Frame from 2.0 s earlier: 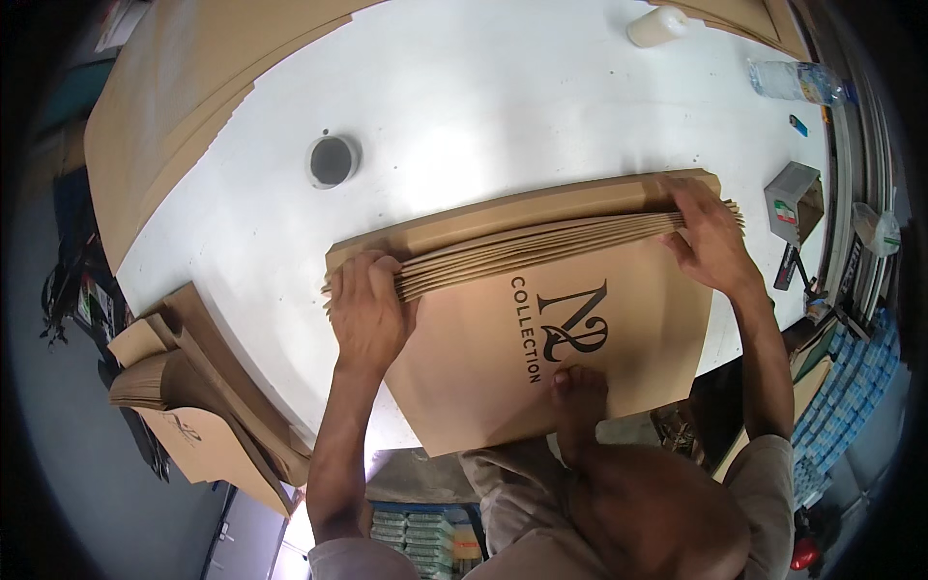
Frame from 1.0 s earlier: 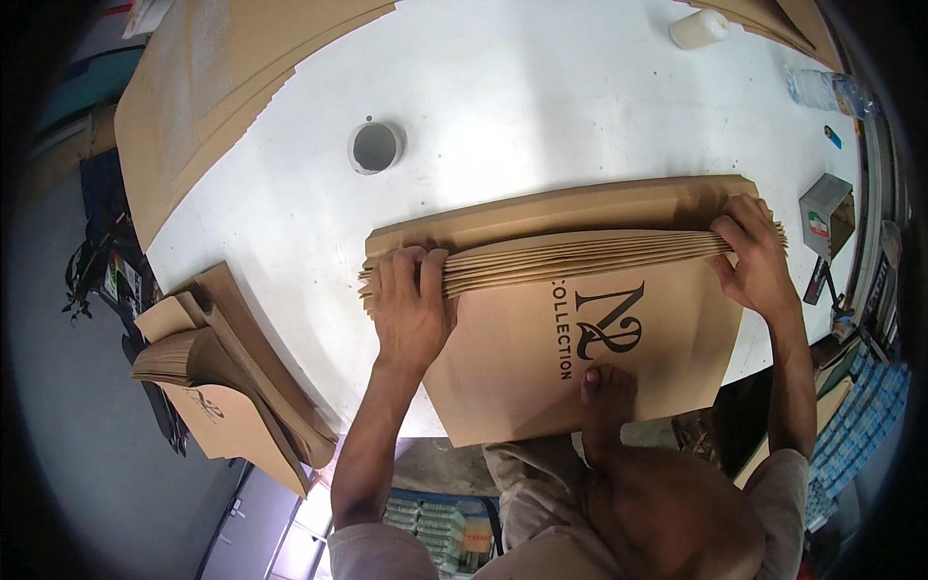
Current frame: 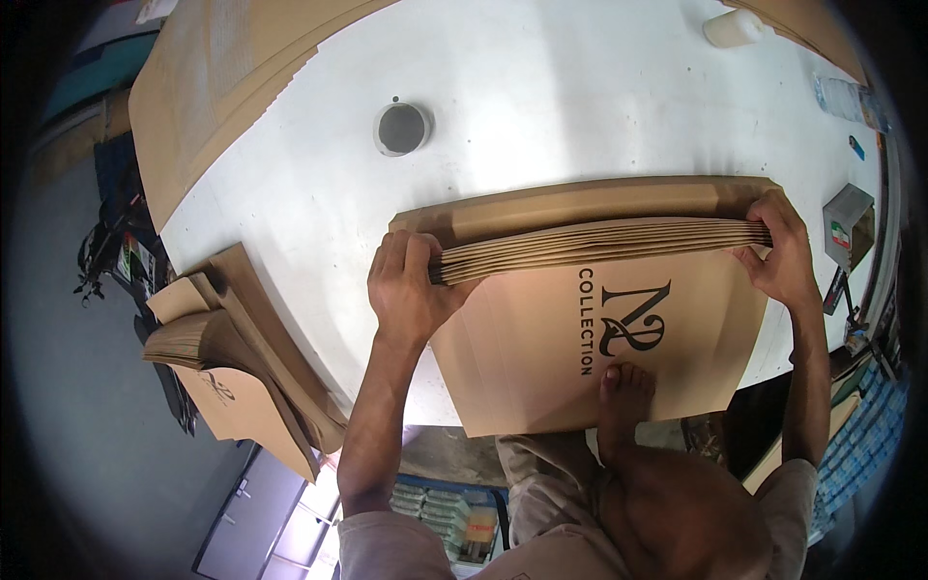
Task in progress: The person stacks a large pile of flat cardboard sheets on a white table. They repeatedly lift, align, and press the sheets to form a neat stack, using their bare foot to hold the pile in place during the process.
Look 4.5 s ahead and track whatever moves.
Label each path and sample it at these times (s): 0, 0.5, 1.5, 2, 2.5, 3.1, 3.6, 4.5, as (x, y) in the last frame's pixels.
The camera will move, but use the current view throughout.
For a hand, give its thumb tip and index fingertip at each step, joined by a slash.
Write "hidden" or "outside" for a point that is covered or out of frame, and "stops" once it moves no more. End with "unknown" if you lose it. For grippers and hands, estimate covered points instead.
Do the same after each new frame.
stack of brown printed cardboard sheets: (597, 290) (595, 289) (588, 295) (578, 294) (572, 296) (574, 296) (584, 298) (630, 284)
left hand: (494, 270)/(434, 256) (486, 275)/(463, 245) (470, 279)/(423, 244) (406, 296)/(381, 267) (389, 298)/(390, 288) (391, 292)/(390, 287) (495, 314)/(452, 231) (478, 269)/(434, 260)
right hand: (734, 248)/(754, 217) (742, 243)/(756, 217) (696, 267)/(701, 213) (610, 276)/(614, 261) (614, 277)/(615, 258) (610, 276)/(612, 255) (603, 278)/(606, 255) (743, 293)/(770, 269)

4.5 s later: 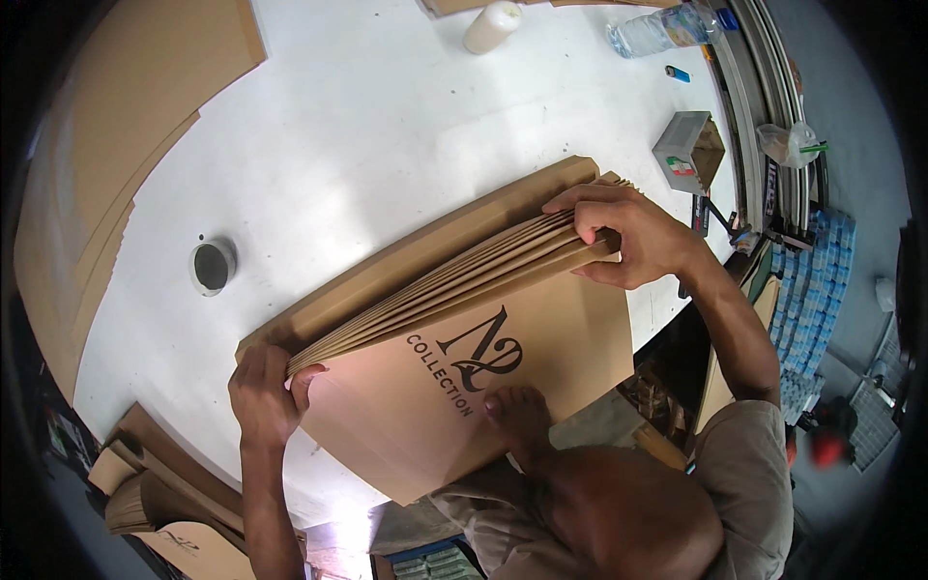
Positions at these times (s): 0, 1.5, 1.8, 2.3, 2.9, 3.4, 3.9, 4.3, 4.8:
stack of brown printed cardboard sheets: (457, 322) (444, 321) (442, 323) stops
left hand: (323, 363)/(285, 368) (322, 353)/(292, 335) (326, 351)/(295, 340) (332, 368)/(303, 347) (329, 361)/(304, 345) (326, 366)/(301, 346) (323, 362)/(302, 355) stops
right hand: (583, 272)/(600, 239) (544, 234)/(539, 183) (554, 244)/(542, 189) (576, 247)/(557, 211) (553, 238)/(528, 180) (560, 245)/(531, 178) (556, 257)/(545, 192) (565, 251)/(560, 198) (568, 244)/(568, 195)

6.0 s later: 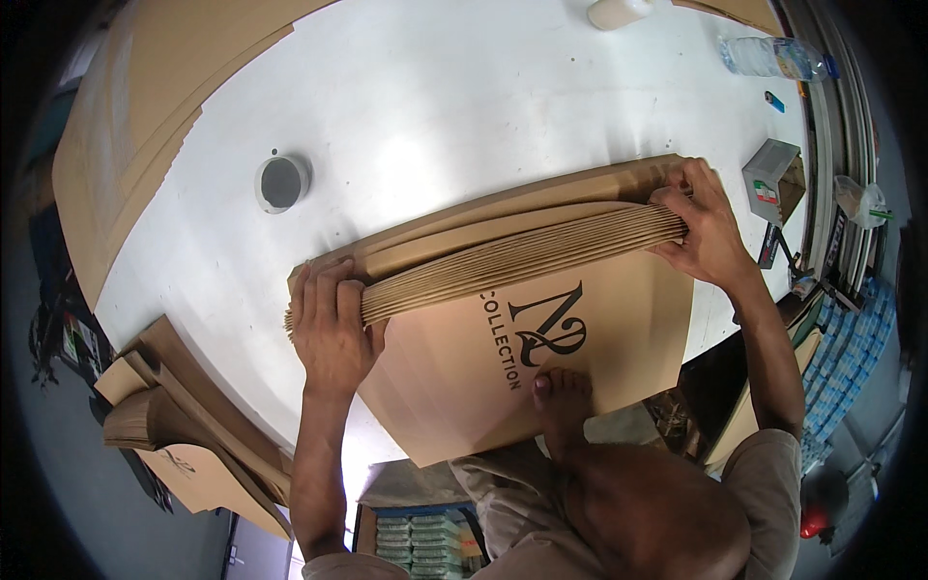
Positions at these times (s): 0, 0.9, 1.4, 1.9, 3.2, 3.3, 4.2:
left hand: (387, 301)/(361, 281) (380, 302)/(361, 273) (384, 312)/(365, 280) (387, 317)/(366, 285) (387, 314)/(359, 280) (388, 316)/(360, 281) (382, 321)/(361, 292)
right hand: (654, 240)/(658, 190) (655, 240)/(650, 178) (658, 240)/(647, 177) (653, 240)/(645, 179) (650, 252)/(642, 179) (653, 249)/(641, 174) (646, 255)/(644, 192)

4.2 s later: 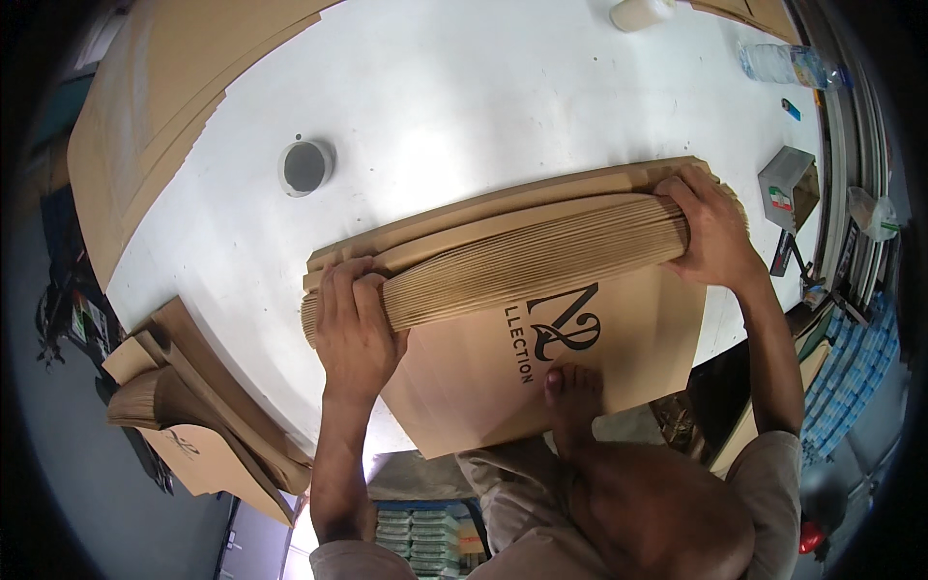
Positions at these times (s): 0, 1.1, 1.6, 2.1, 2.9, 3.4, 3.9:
stack of brown printed cardboard sheets: (525, 296) (525, 295) (528, 292) (546, 282) (539, 284) (551, 279) (551, 276)
left hand: (398, 309)/(379, 279) (403, 299)/(386, 259) (396, 300)/(380, 260) (385, 309)/(372, 280) (398, 313)/(374, 270) (390, 307)/(374, 266) (395, 300)/(373, 259)
right hand: (660, 255)/(660, 193) (665, 254)/(662, 176) (662, 259)/(666, 194) (651, 255)/(659, 190) (672, 261)/(685, 191) (715, 266)/(702, 198) (716, 235)/(706, 196)

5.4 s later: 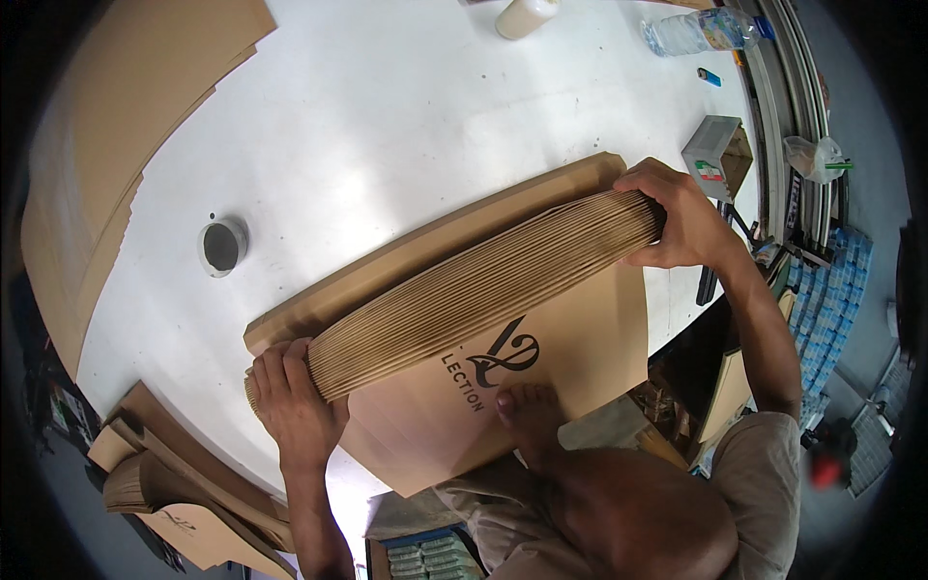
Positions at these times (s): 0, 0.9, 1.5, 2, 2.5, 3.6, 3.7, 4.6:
stack of brown printed cardboard sheets: (467, 313) (441, 330) (446, 333) (448, 330) stops
left hand: (334, 379)/(304, 341) (349, 362)/(307, 326) (355, 358)/(297, 312) (338, 357)/(306, 331) (369, 367)/(321, 307) (373, 361)/(337, 319) (377, 363)/(336, 322) (392, 368)/(328, 334)
right hand: (624, 258)/(622, 189) (595, 245)/(573, 182) (607, 246)/(595, 190) (597, 267)/(573, 182) (569, 276)/(550, 208) (570, 271)/(543, 193) (576, 271)/(549, 194) (576, 268)/(552, 191)

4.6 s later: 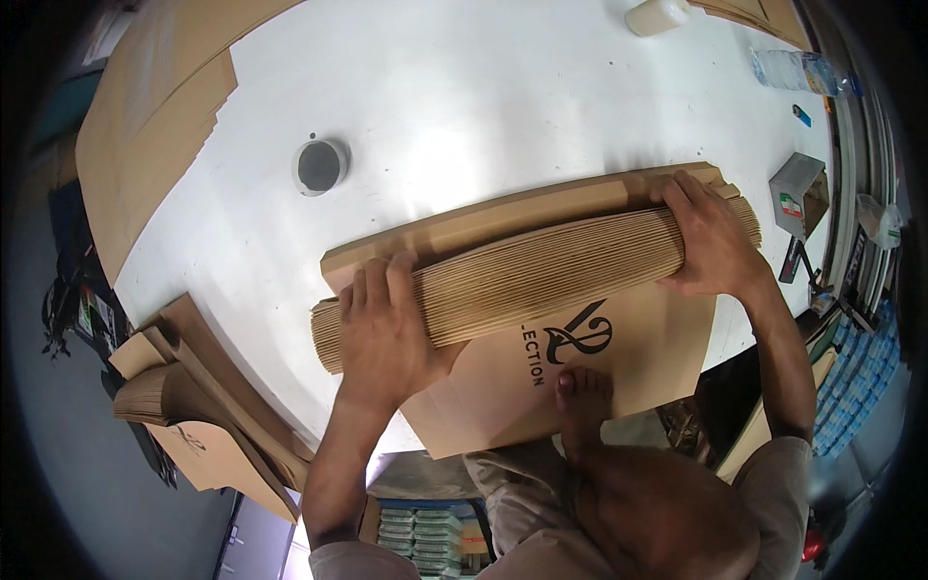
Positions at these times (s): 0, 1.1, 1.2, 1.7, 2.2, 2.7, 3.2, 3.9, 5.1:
left hand: (468, 324)/(411, 276) (456, 316)/(404, 270) (454, 315)/(403, 268) (454, 320)/(402, 270) (458, 327)/(403, 279) (456, 323)/(407, 280) (454, 322)/(409, 280) (436, 319)/(390, 284) (437, 319)/(385, 270)
right hand: (660, 267)/(654, 187) (651, 273)/(667, 207) (649, 271)/(666, 204) (679, 296)/(695, 212) (700, 284)/(718, 211) (701, 283)/(690, 202) (665, 271)/(664, 194) (671, 267)/(657, 173) (666, 267)/(670, 191)

